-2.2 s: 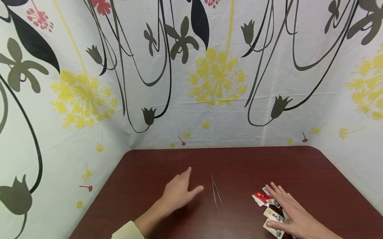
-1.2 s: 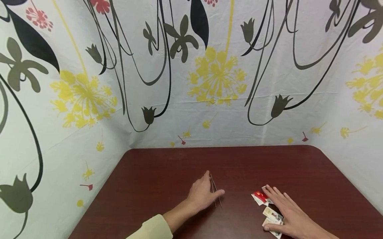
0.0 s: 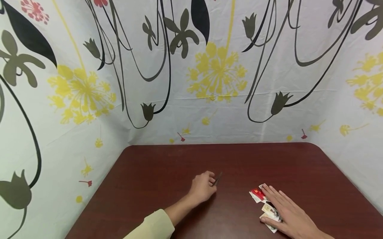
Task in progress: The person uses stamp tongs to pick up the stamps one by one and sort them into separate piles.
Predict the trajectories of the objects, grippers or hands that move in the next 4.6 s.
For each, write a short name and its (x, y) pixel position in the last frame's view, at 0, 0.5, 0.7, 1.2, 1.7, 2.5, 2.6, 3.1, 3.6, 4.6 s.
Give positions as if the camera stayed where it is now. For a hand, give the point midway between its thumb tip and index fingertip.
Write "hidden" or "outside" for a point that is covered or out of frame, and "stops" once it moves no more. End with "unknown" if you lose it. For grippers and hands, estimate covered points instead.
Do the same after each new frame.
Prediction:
metal stamp tongs: (216, 182) (220, 183) (222, 180) (228, 171) (235, 172) (237, 177) (237, 177) (237, 177) (236, 176) (239, 179)
left hand: (218, 182) (225, 183) (227, 181) (233, 170) (239, 172) (242, 176) (242, 177) (242, 177) (241, 176) (244, 179)

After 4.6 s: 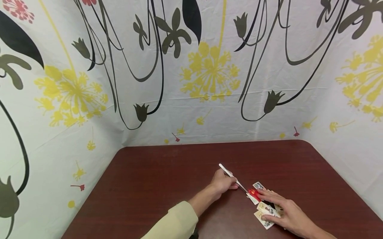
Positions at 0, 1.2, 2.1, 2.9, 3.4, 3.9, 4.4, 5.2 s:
metal stamp tongs: (233, 178) (237, 180) (202, 162) (148, 156) (144, 158) (142, 159) (135, 154) (198, 152)
red and white stamp: (254, 197) (255, 200) (220, 176) (167, 164) (161, 167) stops
left hand: (239, 178) (243, 181) (207, 162) (154, 156) (148, 159) (146, 158) (140, 153) (203, 151)
right hand: (262, 206) (261, 206) (263, 205) (262, 204) (263, 204) (263, 203) (264, 199) (261, 198)

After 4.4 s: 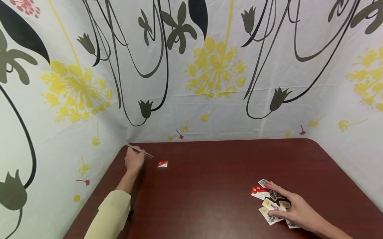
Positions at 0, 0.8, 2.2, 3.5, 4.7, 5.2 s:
metal stamp tongs: (139, 151) (202, 149) (242, 172) stops
left hand: (144, 150) (207, 149) (248, 172) (248, 171) (251, 175) (248, 173)
right hand: (269, 198) (266, 197) (265, 198) (268, 205) stops

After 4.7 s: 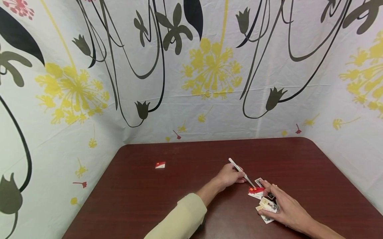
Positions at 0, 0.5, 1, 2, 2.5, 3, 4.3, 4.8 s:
metal stamp tongs: (242, 173) (240, 172) (238, 173) (239, 173) (238, 172) (233, 168) (175, 154) (155, 156)
red and white stamp: (257, 191) (257, 191) (257, 191) (258, 190) (258, 189) (254, 185) (193, 163) (174, 164)
left hand: (248, 174) (245, 172) (244, 172) (245, 174) (244, 172) (239, 168) (179, 154) (160, 156)

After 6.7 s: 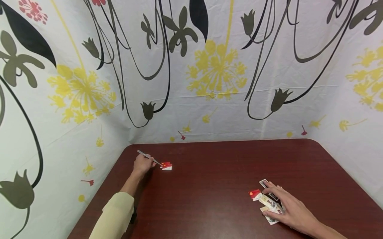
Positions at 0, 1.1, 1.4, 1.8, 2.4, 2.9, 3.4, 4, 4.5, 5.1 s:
metal stamp tongs: (150, 158) (153, 150) (171, 155) (195, 163) (222, 178) (231, 181) (235, 182) (235, 181) (234, 179) (227, 172)
red and white stamp: (256, 195) (256, 195) (256, 195) (256, 195) (256, 195) (256, 195) (256, 195) (256, 194) (255, 193) (248, 185)
left hand: (155, 158) (158, 150) (176, 154) (200, 163) (228, 177) (236, 180) (240, 181) (241, 181) (240, 179) (232, 171)

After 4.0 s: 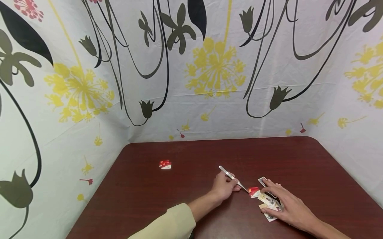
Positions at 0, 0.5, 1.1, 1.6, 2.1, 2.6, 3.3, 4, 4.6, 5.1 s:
metal stamp tongs: (234, 179) (232, 177) (225, 170) (209, 162) (187, 154) (168, 154) (147, 163) stops
red and white stamp: (254, 192) (254, 191) (247, 183) (229, 172) (205, 165) (187, 162) (168, 166) (168, 168) stops
left hand: (240, 179) (239, 177) (231, 170) (215, 161) (192, 154) (173, 153) (153, 162) (153, 164) (152, 165) (156, 165)

